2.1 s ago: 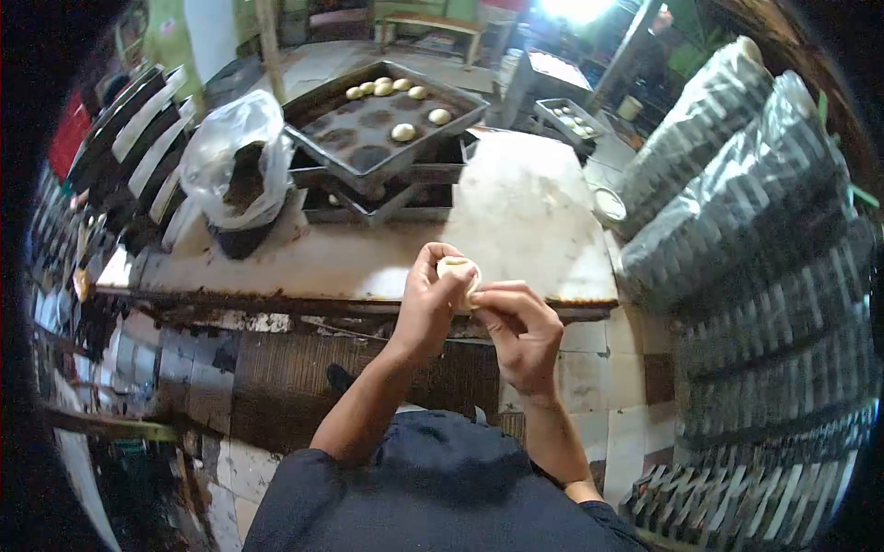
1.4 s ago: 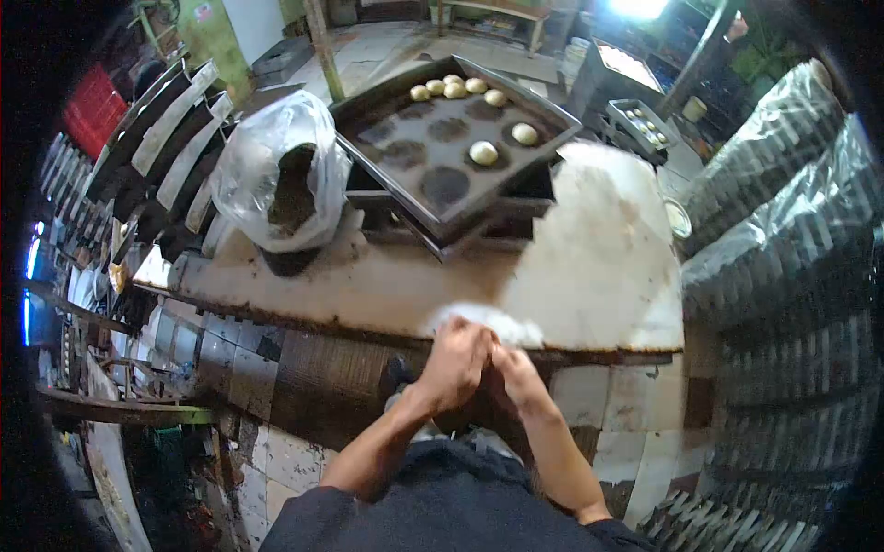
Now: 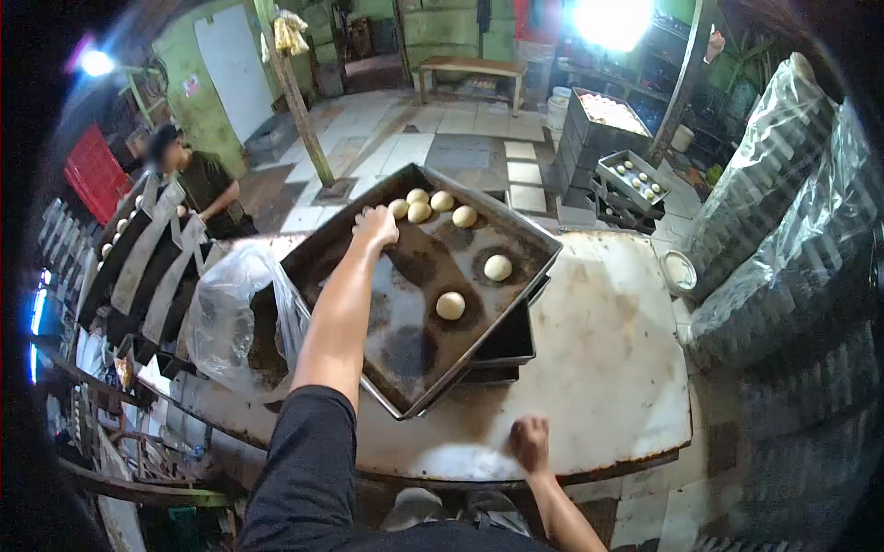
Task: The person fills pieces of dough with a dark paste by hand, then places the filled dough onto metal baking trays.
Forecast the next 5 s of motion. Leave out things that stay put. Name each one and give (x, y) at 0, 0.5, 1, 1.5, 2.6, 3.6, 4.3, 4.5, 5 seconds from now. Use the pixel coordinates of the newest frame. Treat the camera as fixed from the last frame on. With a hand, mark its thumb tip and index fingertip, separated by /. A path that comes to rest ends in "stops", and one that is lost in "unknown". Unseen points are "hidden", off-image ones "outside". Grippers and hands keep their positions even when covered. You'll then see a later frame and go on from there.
pale dough ball: hidden (504, 420) (408, 355) stops
pale dough ball: hidden (328, 447) (291, 448) (267, 423) (303, 453) outside (316, 483) (299, 458) (360, 481)
left hand: (391, 225)/(381, 211) (322, 438)/(325, 448) (302, 447)/(305, 440) (252, 412)/(266, 418) (289, 456)/(304, 445) outside (296, 476)/(316, 473) (273, 443)/(293, 444) (331, 455)/(334, 450)
right hand: (521, 430)/(523, 426) (514, 421)/(502, 409) (274, 442)/(279, 439) (280, 358)/(280, 346) (307, 481)/(285, 444) outside (310, 494)/(300, 483) (289, 452)/(284, 444) (342, 460)/(345, 440)

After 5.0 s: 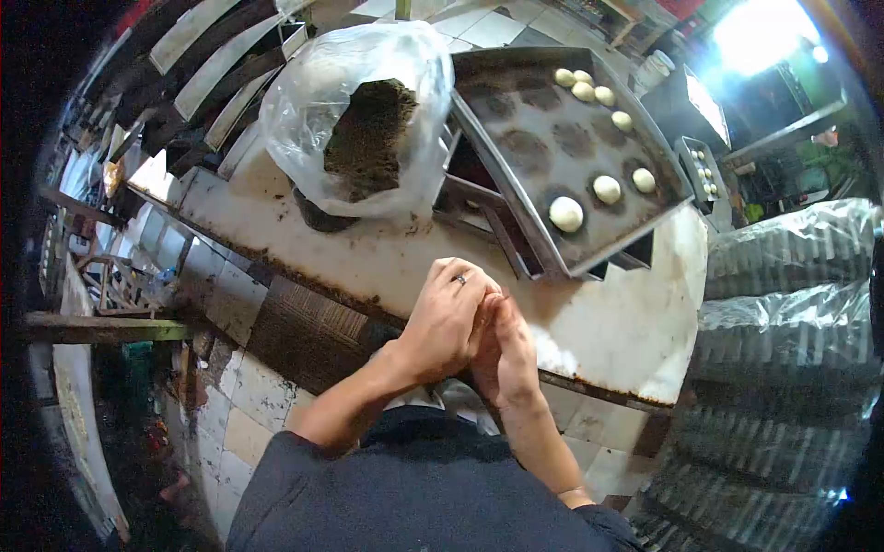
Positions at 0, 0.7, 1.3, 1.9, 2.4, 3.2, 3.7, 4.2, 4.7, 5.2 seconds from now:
pale dough ball: (474, 338) (597, 390) (560, 164) (527, 148) stops
pale dough ball: (622, 121) (622, 121) (622, 121) (620, 117) (531, 316) (362, 294) (264, 222) (340, 259) (366, 283) (346, 335)
left hand: (497, 301)/(495, 294) (622, 403)/(621, 394) (502, 235)/(500, 182) (435, 177)/(447, 166) (532, 325)/(542, 318) (356, 288)/(374, 286) (256, 216)/(275, 219) (345, 252)/(360, 258) (364, 268)/(377, 274) (337, 323)/(350, 319)
right hand: (495, 309)/(487, 284) (631, 397)/(613, 367) (552, 175)/(562, 133) (615, 117)/(635, 126) (526, 372)/(531, 349) (426, 287)/(424, 279) (377, 172)/(391, 167) (393, 184)/(397, 184) (390, 213)/(394, 216) (383, 211)/(388, 210)

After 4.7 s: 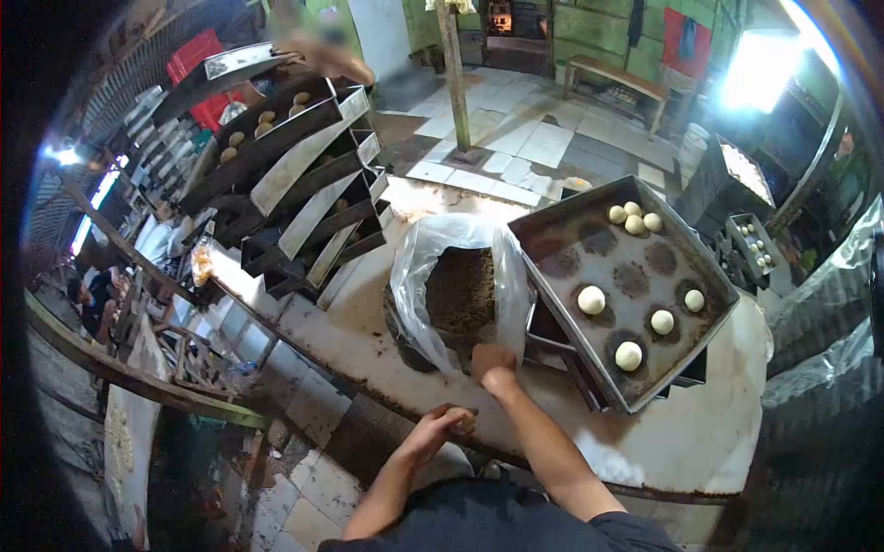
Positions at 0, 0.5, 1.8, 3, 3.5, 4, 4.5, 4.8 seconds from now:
pale dough ball: (461, 421) (441, 458) (486, 467) (381, 508) (414, 523) (569, 503) (678, 460) (650, 433)
left hand: (461, 409)/(470, 413) (436, 451)/(446, 447) (478, 466)/(485, 464) (374, 533)/(366, 520) outside/(390, 535) (653, 495)/(655, 488) (717, 455)/(706, 461) (723, 455)/(729, 443)
right hand: (480, 359)/(482, 360) (472, 355)/(477, 353) (518, 450)/(514, 439) (386, 532)/(383, 520) (406, 547)/(405, 537) (648, 496)/(649, 492) (711, 466)/(715, 459) (733, 447)/(728, 408)

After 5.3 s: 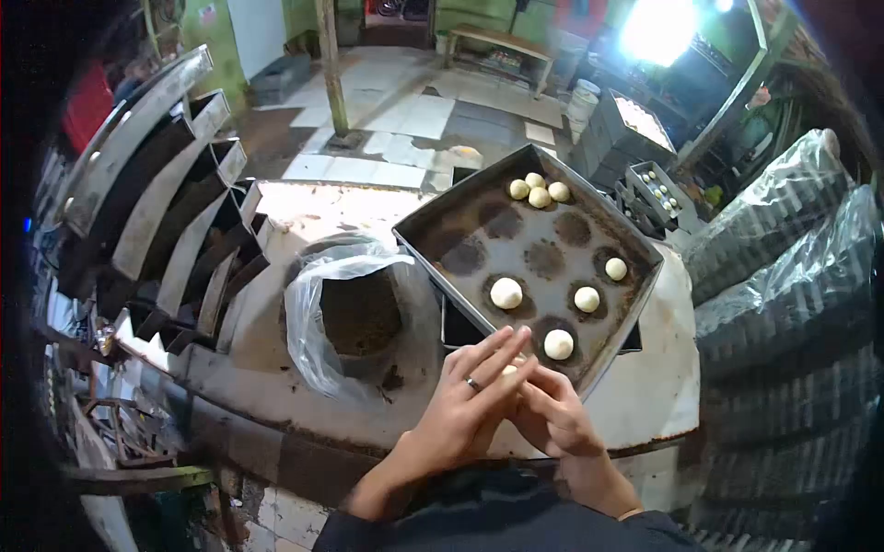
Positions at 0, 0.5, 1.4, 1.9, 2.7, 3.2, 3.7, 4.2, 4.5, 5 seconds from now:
pale dough ball: (510, 373) (544, 266) stops
pale dough ball: (539, 197) (539, 197) (566, 416) (484, 460) (397, 438) (405, 439) (533, 490) (646, 505) (623, 509) hidden
left hand: (520, 403)/(536, 346) (406, 417)/(423, 390) (599, 440)/(595, 423) (512, 467)/(516, 462) (373, 440)/(381, 437) (388, 446)/(399, 441) (552, 517)/(561, 502) (673, 545)/(669, 532) (657, 534)/(655, 526) (552, 531)/(552, 517)
right hand: (541, 390)/(510, 368) (546, 221)/(551, 217) (613, 460)/(620, 449) (512, 477)/(507, 462) (384, 388)/(384, 371) (393, 397)/(390, 388) (566, 538)/(571, 523) (669, 546)/(677, 531) (662, 549)/(666, 543) (554, 532)/(555, 526)

